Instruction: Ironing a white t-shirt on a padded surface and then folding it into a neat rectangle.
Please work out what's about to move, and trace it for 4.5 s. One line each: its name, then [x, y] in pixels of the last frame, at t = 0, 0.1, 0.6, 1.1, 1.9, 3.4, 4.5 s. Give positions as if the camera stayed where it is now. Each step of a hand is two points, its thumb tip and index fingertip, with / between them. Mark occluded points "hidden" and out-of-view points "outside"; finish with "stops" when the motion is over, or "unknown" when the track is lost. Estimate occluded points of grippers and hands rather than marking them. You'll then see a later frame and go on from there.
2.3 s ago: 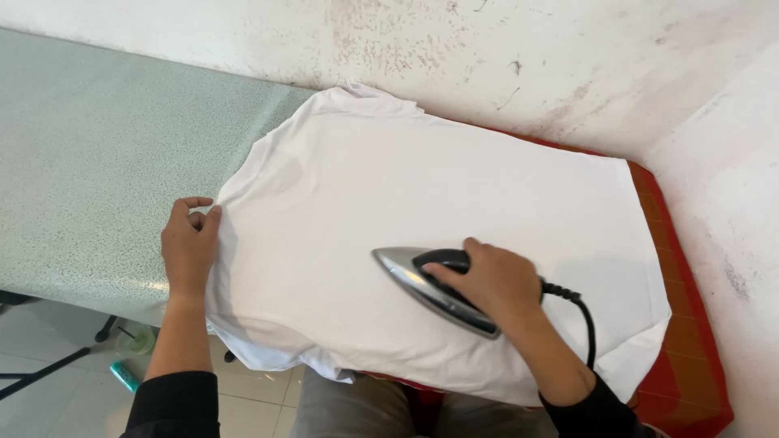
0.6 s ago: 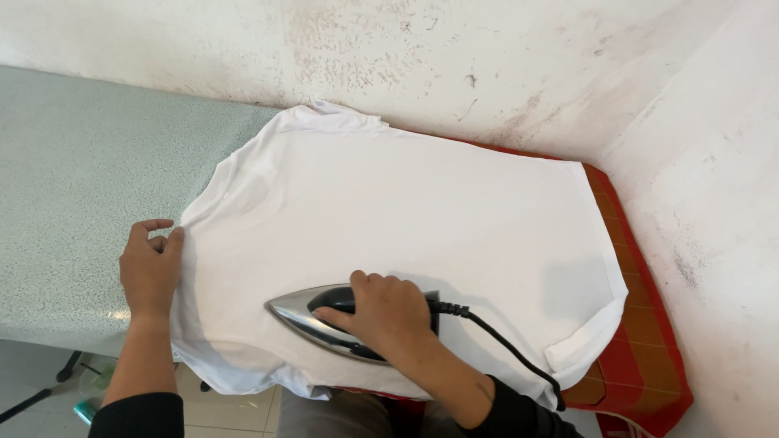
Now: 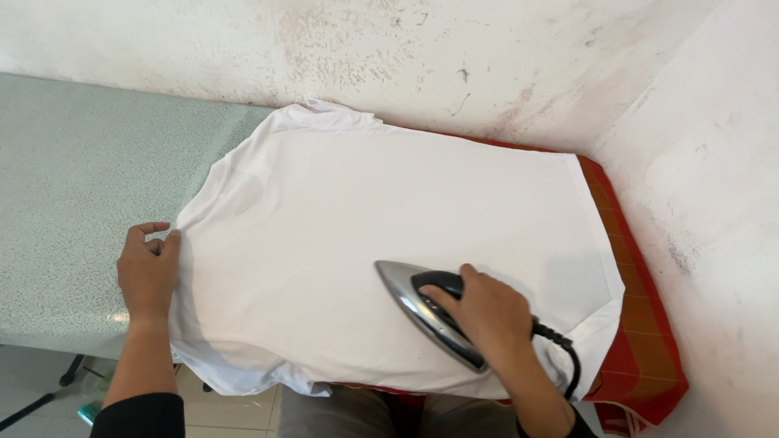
black and silver iron: [436, 310] [471, 305] [579, 268] [494, 290] [430, 207] [573, 199] [564, 198]
right hand: [420, 289]/[464, 301] [459, 278]/[500, 298] [577, 231]/[608, 258] [486, 280]/[529, 277] [418, 171]/[447, 183] [582, 160]/[601, 187] [568, 163]/[591, 190]

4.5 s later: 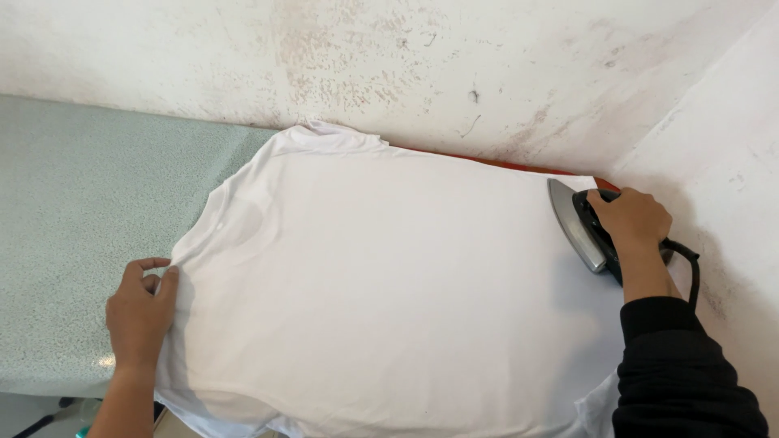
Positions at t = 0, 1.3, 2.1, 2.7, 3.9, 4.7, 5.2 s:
black and silver iron: [588, 226] [338, 218] [417, 214] [581, 240] [576, 284] [589, 233] [563, 220]
white t-shirt: [387, 292] [389, 289] [396, 290] [386, 293] [379, 291] [378, 295] [370, 295]
right hand: [593, 190]/[617, 219] [319, 197]/[355, 198] [404, 179]/[433, 187] [587, 202]/[608, 232] [575, 249]/[608, 264] [587, 199]/[612, 218] [557, 185]/[583, 193]

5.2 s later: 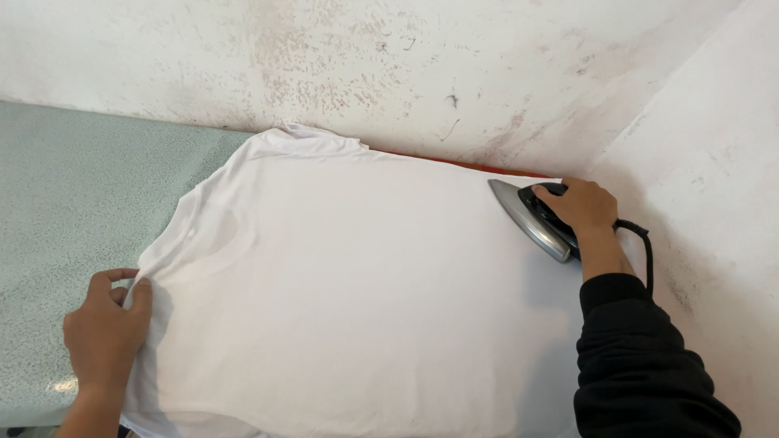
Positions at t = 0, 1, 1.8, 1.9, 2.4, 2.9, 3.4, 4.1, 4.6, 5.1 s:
black and silver iron: [539, 219] [543, 213] [458, 218] [450, 232] [414, 359] [444, 206] [443, 185] [551, 224] [532, 304] [537, 280]
white t-shirt: [353, 298] [363, 297] [363, 299] [362, 296] [365, 298] [369, 292] [373, 288] [367, 295] stops
right hand: [534, 186]/[558, 193] [536, 183]/[564, 180] [448, 193]/[479, 203] [440, 211]/[471, 218] [408, 360]/[439, 333] [436, 178]/[468, 190] [432, 156]/[462, 168] [553, 189]/[575, 218] [527, 285]/[565, 297] [533, 245]/[564, 267]

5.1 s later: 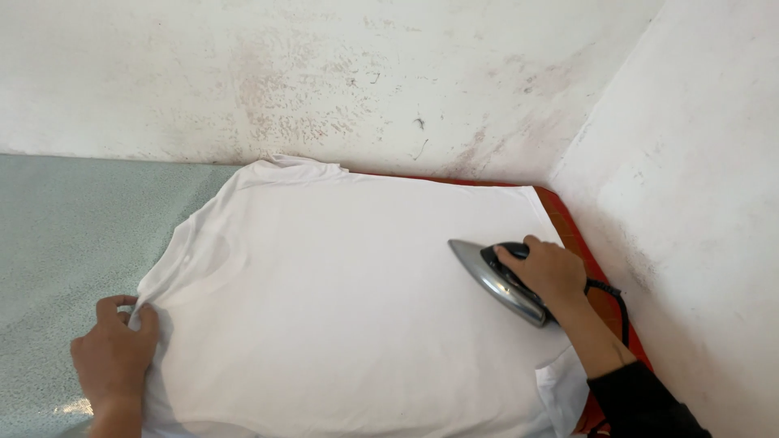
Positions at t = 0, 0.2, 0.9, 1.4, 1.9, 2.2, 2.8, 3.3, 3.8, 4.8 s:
black and silver iron: [505, 280] [511, 242] [498, 225] [538, 232] [535, 235] [536, 233] [526, 230] [531, 234] [530, 234] [438, 237]
right hand: [496, 248]/[529, 266] [506, 206]/[536, 222] [494, 193]/[518, 214] [540, 198]/[561, 227] [530, 201]/[553, 223] [535, 198]/[560, 225] [523, 200]/[547, 221] [533, 199]/[550, 227] [526, 201]/[553, 226] [426, 214]/[458, 225]

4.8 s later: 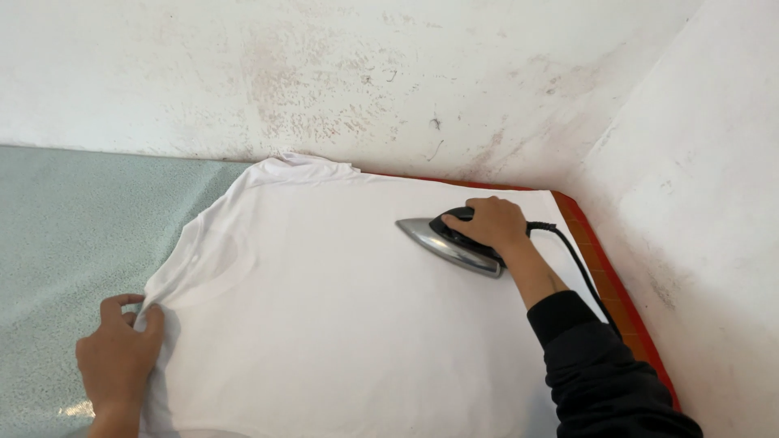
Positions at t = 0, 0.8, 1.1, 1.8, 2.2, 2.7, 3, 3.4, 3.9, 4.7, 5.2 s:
black and silver iron: [455, 241] [380, 360] [505, 308] [451, 403] [377, 330] [320, 296] [257, 334] [271, 367] [462, 310] [473, 402] [429, 309]
white t-shirt: [359, 310] [364, 298] [362, 303] [380, 302] [382, 294] [379, 301] [381, 300] [382, 303] [374, 307] [370, 311] [367, 310]
right hand: [444, 217]/[477, 229] [357, 341]/[394, 332] [494, 272]/[525, 291] [446, 401]/[484, 386] [364, 319]/[397, 300] [295, 280]/[330, 261] [227, 330]/[266, 304] [243, 363]/[276, 335] [451, 282]/[480, 275] [465, 397]/[501, 384] [415, 289]/[457, 294]

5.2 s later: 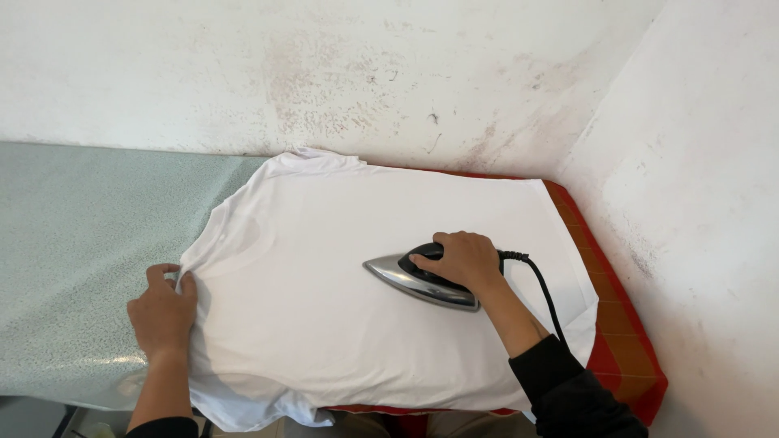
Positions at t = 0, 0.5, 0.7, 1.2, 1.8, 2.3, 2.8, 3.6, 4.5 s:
black and silver iron: [425, 276] [360, 321] [333, 284] [283, 328] [459, 258] [477, 333] [422, 316] [349, 312] [286, 298]
right hand: [412, 258]/[450, 263] [348, 316]/[377, 296] [311, 272]/[341, 257] [260, 323]/[291, 307] [449, 230]/[480, 243] [469, 317]/[508, 323] [411, 304]/[451, 299] [329, 302]/[370, 293] [263, 284]/[294, 276]

